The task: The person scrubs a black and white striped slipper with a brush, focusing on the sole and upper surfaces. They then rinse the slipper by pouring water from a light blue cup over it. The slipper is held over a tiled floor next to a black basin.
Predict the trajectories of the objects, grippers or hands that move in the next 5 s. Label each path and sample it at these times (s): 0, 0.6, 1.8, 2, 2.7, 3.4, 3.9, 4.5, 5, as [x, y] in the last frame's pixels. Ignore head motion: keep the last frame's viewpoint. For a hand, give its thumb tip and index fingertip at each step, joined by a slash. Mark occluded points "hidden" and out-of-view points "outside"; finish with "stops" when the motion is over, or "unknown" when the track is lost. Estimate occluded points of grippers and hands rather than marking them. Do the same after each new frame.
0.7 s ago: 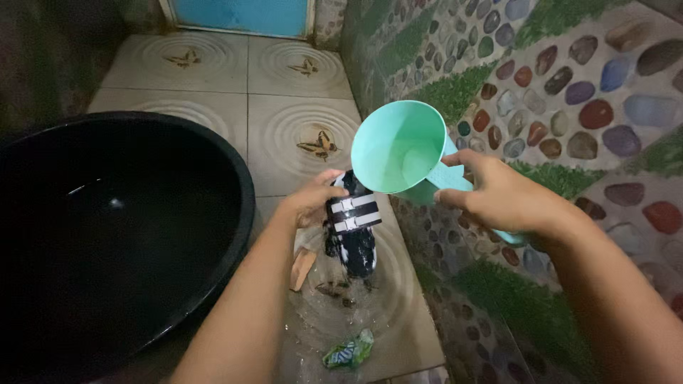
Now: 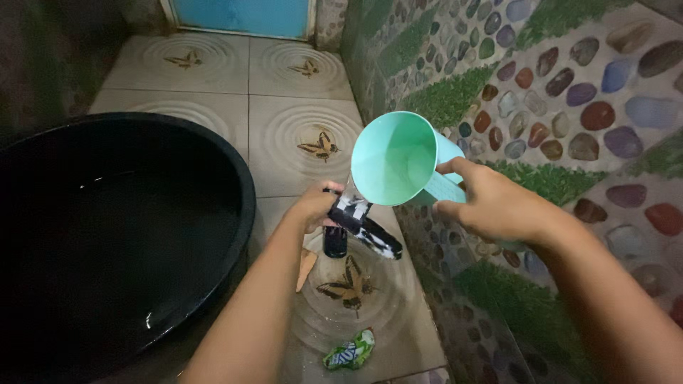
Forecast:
black slipper with white stripes: [361, 225] [353, 222] [352, 227] [351, 228] [347, 226] [344, 204] [342, 222] [343, 227] [345, 231]
left hand: [340, 200]/[345, 190] [348, 192]/[344, 187] [355, 194]/[353, 198] [351, 197]/[350, 189] [355, 203]/[356, 193] [319, 167]/[322, 168] [356, 195]/[320, 179] [366, 210]/[330, 182] [367, 202]/[356, 188]

